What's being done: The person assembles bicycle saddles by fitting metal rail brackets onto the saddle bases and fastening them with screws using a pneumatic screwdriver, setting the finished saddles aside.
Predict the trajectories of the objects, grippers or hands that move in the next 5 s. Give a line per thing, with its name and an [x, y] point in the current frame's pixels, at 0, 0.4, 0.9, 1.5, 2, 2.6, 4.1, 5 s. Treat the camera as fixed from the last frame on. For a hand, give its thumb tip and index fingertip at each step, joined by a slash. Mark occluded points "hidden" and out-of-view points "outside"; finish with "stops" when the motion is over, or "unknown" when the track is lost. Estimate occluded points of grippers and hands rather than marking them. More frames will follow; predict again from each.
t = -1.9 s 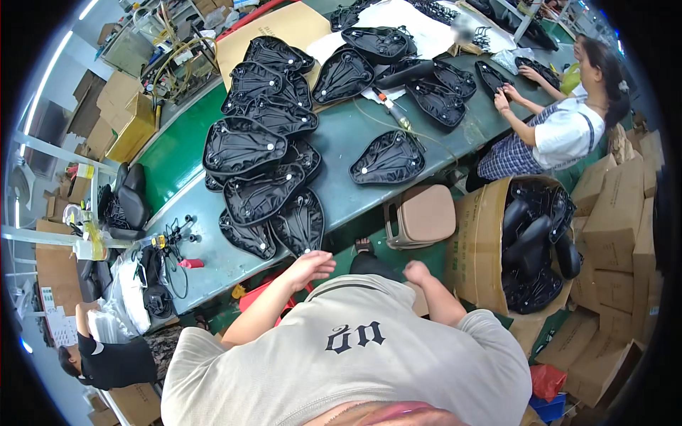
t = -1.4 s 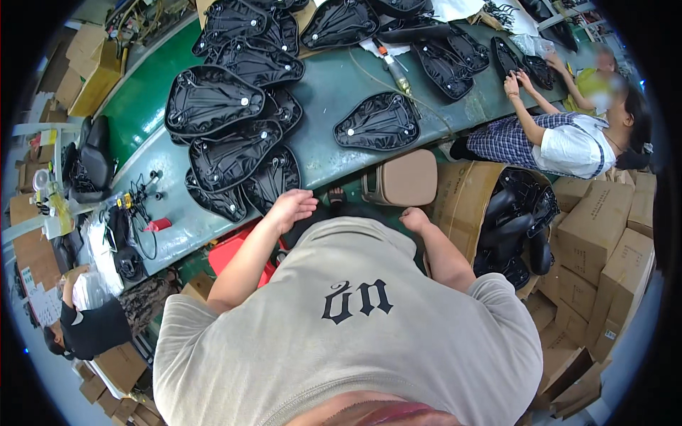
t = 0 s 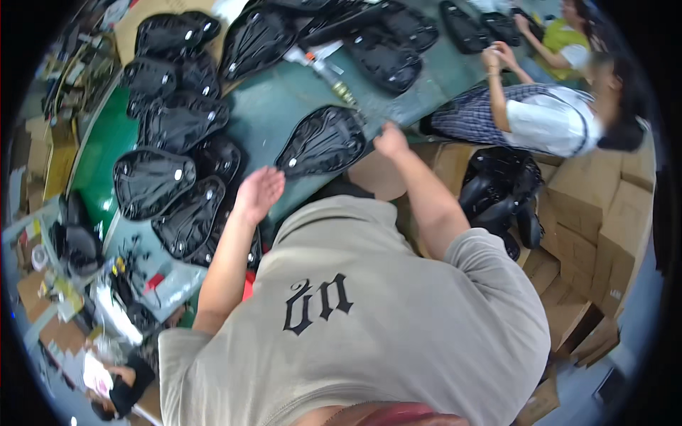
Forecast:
black bicycle saddle with metal rails: [323, 142] [323, 142] [324, 144] [305, 138] [307, 126] [317, 116] stops
beige plastic stool: [378, 176] [378, 176] [378, 176] [399, 165] [396, 198] hidden hidden hidden
left hand: [263, 164]/[274, 167] [283, 197]/[291, 199] [282, 182]/[288, 186] [265, 145]/[259, 142] [294, 147]/[271, 128] [292, 146]/[276, 130] [284, 138]/[273, 129] [284, 137]/[274, 129]
right hand: [379, 135]/[386, 126] [381, 166]/[391, 138] [372, 143]/[376, 127] [382, 170]/[384, 170] [386, 166]/[385, 162] [405, 175]/[405, 169] [406, 37]/[399, 16] [403, 57]/[396, 59]

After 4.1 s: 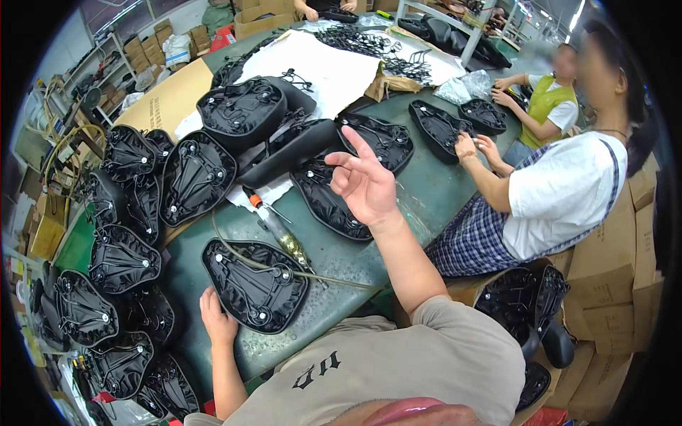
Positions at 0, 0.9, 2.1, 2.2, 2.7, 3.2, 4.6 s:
pneumatic screwdriver with orange collar: [276, 226] [276, 226] [276, 226] [276, 226] [282, 212] hidden [320, 238]
left hand: [229, 301]/[216, 289] [228, 301]/[216, 290] [211, 299]/[206, 293] [186, 297]/[181, 292] unknown
right hand: [353, 161]/[345, 132] [321, 196]/[315, 200] [323, 294]/[325, 284] [324, 278]/[324, 259] [283, 235]/[278, 205] [302, 214]/[302, 184] [299, 259]/[290, 234]

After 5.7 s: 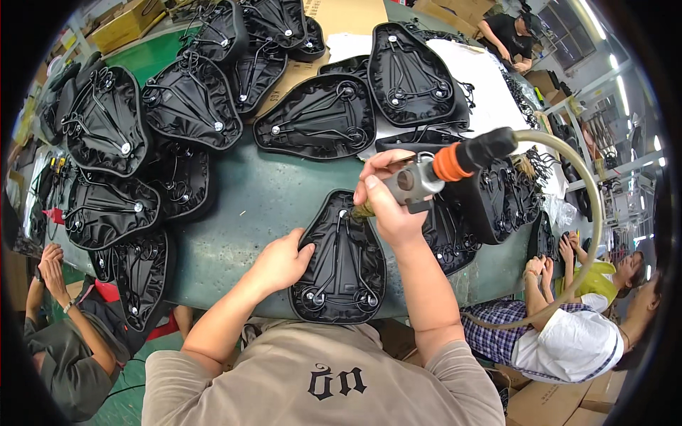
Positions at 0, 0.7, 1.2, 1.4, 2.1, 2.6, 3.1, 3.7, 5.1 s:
black bicycle saddle with metal rails: [340, 261] [339, 257] [338, 259] [338, 258] [291, 231] [290, 231] [287, 229] [289, 236] [260, 271]
pneumatic screwdriver with orange collar: [418, 179] [386, 138] [406, 152] [398, 153] [480, 245] [419, 195] [397, 188] [401, 286] [422, 275]
left hand: [310, 246]/[299, 232] [312, 246]/[304, 231] [311, 247]/[303, 233] [311, 245]/[303, 231] [261, 248]/[241, 226] [284, 219]/[291, 207] [285, 217]/[292, 205] [293, 240]/[288, 219] [269, 267]/[261, 245]
right hand: [369, 179]/[379, 162] [342, 153]/[349, 142] [367, 158]/[371, 149] [353, 163]/[358, 163] [451, 235]/[458, 202] [371, 188]/[388, 164] [361, 191]/[371, 173] [374, 279]/[395, 256] [416, 249]/[424, 219]

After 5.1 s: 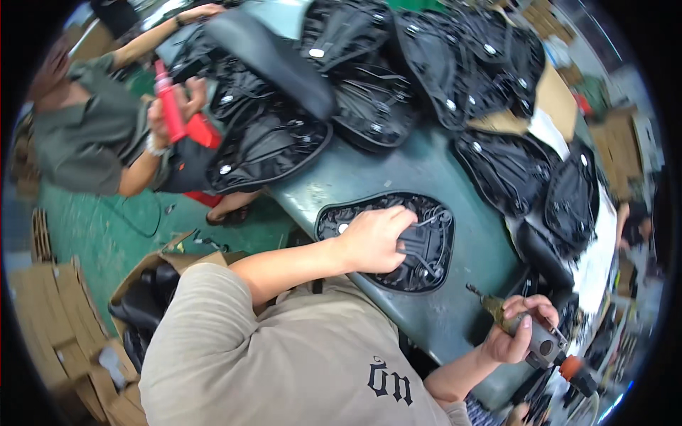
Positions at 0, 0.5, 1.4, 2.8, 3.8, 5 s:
black bicycle saddle with metal rails: [392, 242] [233, 272] hidden hidden hidden hidden
pneumatic screwdriver with orange collar: [536, 339] [509, 255] [513, 261] [497, 302] [514, 347] [543, 231]
black bicycle saddle with metal rails: [503, 173] [503, 173] [503, 173] [503, 173] [497, 176] [429, 280]
black bicycle saddle with metal rails: [272, 62] [272, 62] [272, 62] [207, 25] [403, 34] hidden
left hand: [398, 244]/[411, 223] [228, 285]/[216, 271] [144, 274]/[121, 272] [247, 11]/[239, 25] [491, 171]/[507, 159] [423, 284]/[445, 295]
right hand: [525, 320]/[543, 305] [487, 240]/[496, 228] [486, 244]/[498, 236] [482, 274]/[500, 273] [498, 321]/[524, 313] [517, 215]/[519, 212]

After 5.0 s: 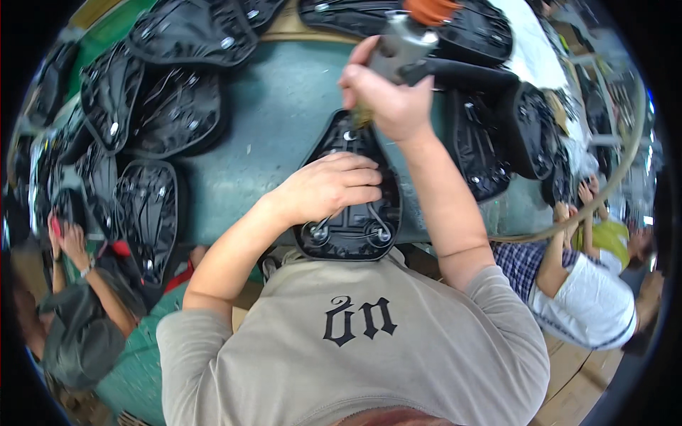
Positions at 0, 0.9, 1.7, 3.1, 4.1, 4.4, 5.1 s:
pneumatic screwdriver with orange collar: [396, 55] [356, 49] [462, 96] [475, 157] [468, 168] [444, 146] [425, 147]
black bicycle saddle with metal rails: [348, 192] [359, 206] [299, 162] [299, 144] [295, 141] [295, 141] [287, 152]
left hand: [346, 200]/[374, 193] [345, 205]/[368, 192] [295, 152]/[305, 136] [302, 146]/[297, 116] [299, 142]/[299, 115] [299, 144]/[299, 116] [308, 146]/[302, 116]
right hand: [348, 70]/[349, 65] [325, 82]/[330, 65] [404, 96]/[406, 64] [433, 147]/[452, 101] [429, 164]/[452, 122] [404, 144]/[417, 107] [397, 143]/[405, 105]

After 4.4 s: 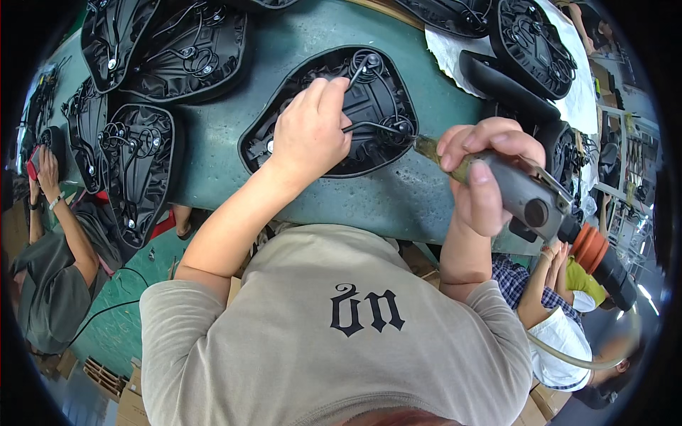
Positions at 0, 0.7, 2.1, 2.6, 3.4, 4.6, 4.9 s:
pneumatic screwdriver with orange collar: [520, 194] [502, 186] [512, 171] [509, 178] [524, 176] [498, 68] [499, 65]
black bicycle saddle with metal rails: [335, 113] [326, 122] [73, 105] hidden hidden hidden hidden
black bicycle saddle with metal rails: [448, 14] [448, 14] [448, 14] [448, 14] [364, 165] [365, 184] [356, 181]
left hand: [333, 115]/[344, 85] [342, 120]/[347, 86] [65, 95]/[57, 103] [390, 20]/[389, 8] [380, 141]/[377, 163] [376, 154]/[375, 171] [362, 145]/[349, 154]
right hand: [480, 173]/[507, 140] [471, 167]/[495, 132] [480, 149]/[496, 135] [473, 158]/[497, 140] [496, 156]/[511, 139] [437, 56]/[445, 53] [457, 59]/[457, 30]

